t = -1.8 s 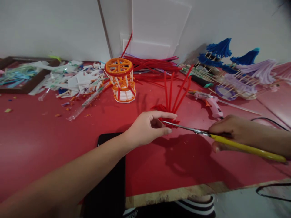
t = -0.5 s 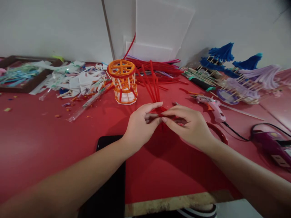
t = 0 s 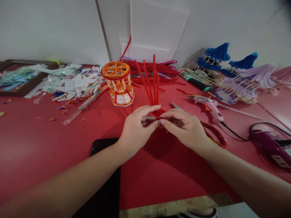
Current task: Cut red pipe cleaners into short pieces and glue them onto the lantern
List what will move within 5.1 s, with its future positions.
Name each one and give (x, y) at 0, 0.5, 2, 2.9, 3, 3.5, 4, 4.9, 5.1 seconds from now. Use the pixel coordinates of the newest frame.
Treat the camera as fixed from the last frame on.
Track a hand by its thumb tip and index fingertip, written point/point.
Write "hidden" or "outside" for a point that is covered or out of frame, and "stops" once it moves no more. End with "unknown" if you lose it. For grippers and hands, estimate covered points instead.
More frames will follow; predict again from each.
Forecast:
small bunch of red pipe cleaners: (152, 88) (154, 85) (152, 83) (146, 88) (141, 88) (145, 86) (141, 87) (150, 87) (150, 86)
left hand: (162, 121)/(161, 108) (163, 122)/(162, 108) (164, 116)/(169, 116) (161, 116)/(148, 112) (159, 113)/(145, 109) (161, 116)/(155, 116) (164, 115)/(154, 114) (169, 117)/(160, 114) (167, 116)/(156, 113)
right hand: (162, 120)/(160, 120) (160, 122)/(160, 120) (160, 121)/(163, 127) (163, 122)/(158, 124) (166, 119)/(158, 119) (164, 118)/(163, 114) (164, 120)/(162, 119) (166, 125)/(163, 126) (164, 125)/(165, 124)

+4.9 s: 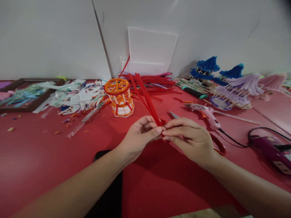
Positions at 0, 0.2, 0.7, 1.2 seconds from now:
right hand: (165, 135)/(161, 136) (162, 135)/(164, 134) (160, 135)/(161, 142) (160, 135)/(164, 141)

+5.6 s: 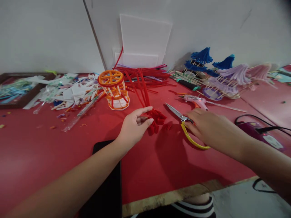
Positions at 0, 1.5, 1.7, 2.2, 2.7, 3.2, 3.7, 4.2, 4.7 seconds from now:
small bunch of red pipe cleaners: (144, 94) (147, 90) (152, 88) (160, 90) (149, 93) (139, 89) (148, 90) (144, 89) (149, 89)
short red pipe cleaner piece: hidden hidden hidden hidden hidden (169, 108) (158, 119) (156, 118) (158, 121)
left hand: (153, 120)/(152, 108) (150, 108)/(157, 107) (146, 107)/(162, 109) (150, 109)/(166, 111) (160, 116)/(158, 122) (155, 111)/(149, 117) (162, 119)/(155, 118) (160, 116)/(155, 119) (162, 117)/(155, 121)

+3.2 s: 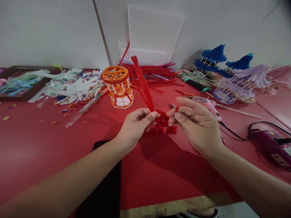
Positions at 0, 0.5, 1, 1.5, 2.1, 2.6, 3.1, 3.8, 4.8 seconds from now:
scissors with yellow and red handles: (173, 106) (173, 106) (173, 106) (173, 106) (173, 106) (173, 106) (173, 106) (173, 106) (209, 136)
small bunch of red pipe cleaners: (144, 87) (154, 88) (150, 87) (156, 88) (152, 88) (148, 90) (153, 91) (157, 92) (164, 97)
short red pipe cleaner piece: (177, 109) (163, 120) (162, 120) (163, 124) (164, 124) hidden hidden hidden hidden
left hand: (161, 112)/(153, 118) (169, 121)/(160, 120) (167, 118)/(160, 120) (169, 119)/(161, 123) (170, 120)/(162, 125) (167, 119)/(161, 125) (166, 121)/(162, 115) (163, 122)/(165, 113) (165, 128)/(168, 116)
right hand: (171, 115)/(170, 105) (163, 121)/(165, 118) (165, 124)/(159, 123) (168, 127)/(160, 129) (167, 125)/(164, 128) (161, 126)/(162, 131) (161, 123)/(163, 130) (169, 130)/(165, 131) (206, 150)/(219, 144)

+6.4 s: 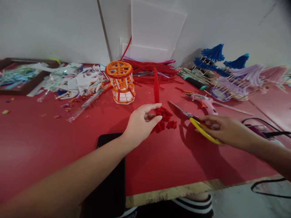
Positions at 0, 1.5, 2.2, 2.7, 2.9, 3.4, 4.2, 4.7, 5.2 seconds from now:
scissors with yellow and red handles: (194, 119) (175, 100) stops
small bunch of red pipe cleaners: (156, 91) (156, 87) (169, 87) (160, 91) (159, 94) (148, 89) (159, 92) stops
left hand: (161, 117)/(161, 105) (161, 113)/(162, 103) (162, 112)/(173, 106) (169, 112)/(167, 115) (174, 118)/(170, 121) (164, 106)/(158, 111) (169, 113)/(163, 120) (169, 113)/(164, 119) (171, 112)/(162, 119)
right hand: (197, 126)/(197, 123) (168, 106)/(168, 104) (170, 110)/(168, 111) (168, 115)/(168, 120) (171, 120)/(171, 126) (167, 113)/(166, 107) (165, 116)/(167, 112) (166, 116)/(169, 113) (164, 121)/(169, 115)

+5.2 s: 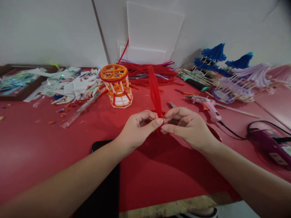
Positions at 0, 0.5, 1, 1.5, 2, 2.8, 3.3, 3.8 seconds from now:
left hand: (169, 119)/(159, 126) (171, 122)/(161, 128) (170, 120)/(162, 127) (170, 121)/(160, 129) (170, 121)/(163, 127) (169, 120)/(161, 128) (166, 119)/(153, 116) (164, 119)/(162, 109)
right hand: (162, 129)/(167, 121) (164, 125)/(165, 127) (167, 126)/(165, 127) (163, 129)/(160, 118) (163, 129)/(158, 118) (162, 128)/(160, 126) stops

